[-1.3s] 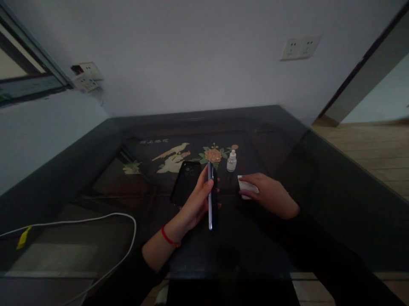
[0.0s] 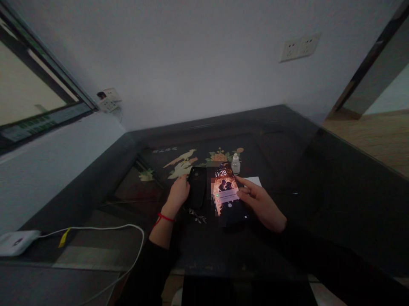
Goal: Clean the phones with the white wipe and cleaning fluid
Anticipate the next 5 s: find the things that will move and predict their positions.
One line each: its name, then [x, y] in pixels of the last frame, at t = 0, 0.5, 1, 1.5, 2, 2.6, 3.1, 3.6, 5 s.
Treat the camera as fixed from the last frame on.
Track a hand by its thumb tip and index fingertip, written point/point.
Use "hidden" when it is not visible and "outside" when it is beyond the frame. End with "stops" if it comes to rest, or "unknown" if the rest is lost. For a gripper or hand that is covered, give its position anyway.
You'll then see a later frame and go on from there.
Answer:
dark blue vivo smartphone: [228, 195] [232, 188] [230, 193] [227, 196] [223, 195] [217, 191] [217, 190] [218, 192] [232, 206]
black phone case with charm: [196, 188] [212, 195] [216, 196] [223, 198] [221, 196] [216, 192] [216, 191] [217, 193] [232, 206]
left hand: [189, 182]/[191, 176] [212, 183]/[210, 172] [219, 184]/[211, 171] [223, 188]/[211, 175] [224, 189]/[212, 176] [218, 185]/[209, 174] [218, 185]/[209, 174] [219, 186]/[210, 175] [236, 203]/[228, 183]
right hand: [235, 192]/[232, 176] [241, 187]/[238, 171] [240, 193]/[235, 173] [236, 196]/[231, 176] [234, 198]/[231, 177] [233, 210]/[226, 208] [232, 208]/[230, 208] [232, 210]/[234, 212] [242, 183]/[233, 178]

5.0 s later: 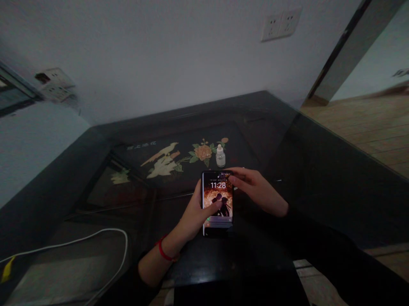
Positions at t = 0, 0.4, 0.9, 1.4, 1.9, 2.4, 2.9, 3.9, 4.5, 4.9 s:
dark blue vivo smartphone: [218, 203] [217, 202] [212, 194] [215, 192] [211, 186] [207, 182] stops
black phone case with charm: [217, 204] [217, 203] [212, 195] [215, 193] [211, 187] [208, 183] stops
white wipe: [240, 177] [240, 177] [240, 177] [240, 177] [240, 177] [235, 180] [230, 183] [230, 181] [230, 181] [228, 187]
left hand: [222, 200]/[213, 178] [221, 199]/[208, 175] [210, 182]/[201, 169] [206, 182]/[202, 172] [203, 179]/[196, 169] [200, 174]/[194, 164] [201, 178]/[195, 163] [189, 172]/[187, 160] [183, 174]/[188, 162] [190, 182]/[194, 169]
right hand: [227, 178]/[218, 173] [226, 177]/[219, 171] [221, 187]/[216, 176] [221, 181]/[219, 176] [217, 175]/[217, 172] [218, 171]/[217, 169] [229, 182]/[227, 176] [232, 157]/[233, 156] [236, 166]/[237, 171] [223, 182]/[218, 177]

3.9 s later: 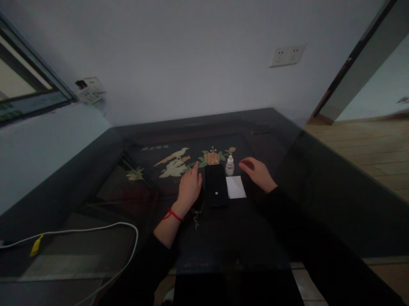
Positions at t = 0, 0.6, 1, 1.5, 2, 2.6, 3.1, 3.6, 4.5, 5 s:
left hand: [199, 175]/[197, 164] [193, 177]/[198, 166] [199, 184]/[203, 173] [204, 184]/[203, 179] [204, 184]/[207, 177] [205, 180]/[209, 177] [207, 176]/[206, 172] [211, 178]/[214, 175] [209, 179]/[214, 178] [206, 177]/[208, 177]
right hand: [239, 166]/[239, 165] [243, 174]/[243, 179] [230, 187]/[225, 182] [229, 189]/[224, 180] [230, 190]/[222, 180] [227, 187]/[223, 178] [231, 182]/[227, 173] [234, 181]/[227, 173] [237, 186]/[225, 174] [228, 187]/[221, 174]

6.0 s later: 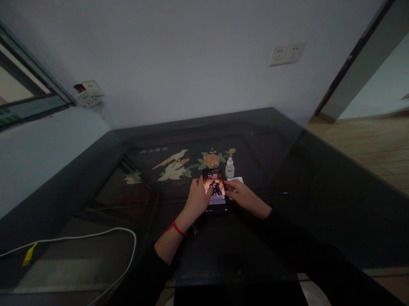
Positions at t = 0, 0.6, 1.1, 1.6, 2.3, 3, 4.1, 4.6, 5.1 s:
dark blue vivo smartphone: [215, 191] [217, 192] [217, 192] [216, 191] [216, 197] [217, 184] [214, 187] [213, 200] [213, 200]
left hand: [210, 186]/[208, 177] [205, 190]/[211, 185] [204, 188]/[210, 184] [204, 184]/[207, 182] [212, 186]/[213, 178] [199, 174]/[197, 182] [196, 172]/[192, 184] [200, 176]/[194, 188] [202, 177]/[195, 189]
right hand: [225, 193]/[218, 187] [229, 193]/[221, 182] [229, 191]/[223, 181] [229, 189]/[224, 179] [233, 184]/[226, 180] [242, 188]/[233, 181] [243, 200]/[230, 188] [241, 199]/[228, 192] [242, 202]/[229, 194]

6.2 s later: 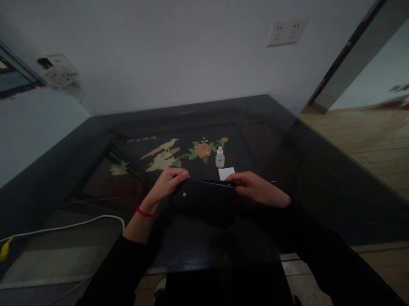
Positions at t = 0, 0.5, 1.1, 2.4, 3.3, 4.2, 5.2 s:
dark blue vivo smartphone: [204, 200] [205, 178] [206, 183] [208, 186] [205, 186] [209, 188] [209, 188]
black phone case with charm: [204, 198] [204, 179] [201, 181] hidden [172, 190] [178, 182] [178, 182]
left hand: [189, 173]/[181, 184] [185, 163]/[181, 176] [189, 169]/[185, 181] unknown
right hand: [230, 195]/[222, 192] [228, 169]/[223, 160] [225, 174]/[222, 159] [209, 158]/[203, 156] [194, 163]/[195, 156] unknown

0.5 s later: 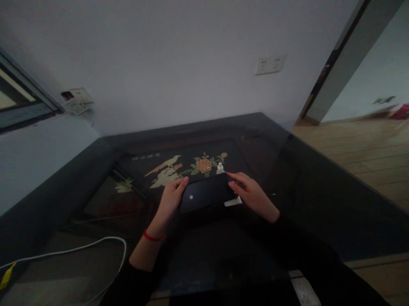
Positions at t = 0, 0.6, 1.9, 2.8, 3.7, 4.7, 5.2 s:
dark blue vivo smartphone: [207, 193] [209, 198] [206, 204] [204, 202] [211, 203] stops
black phone case with charm: [207, 193] [205, 195] hidden [177, 206] [183, 199] stops
right hand: [228, 183]/[223, 175] [226, 188]/[222, 174] [210, 173]/[205, 171] [196, 178]/[197, 171] unknown

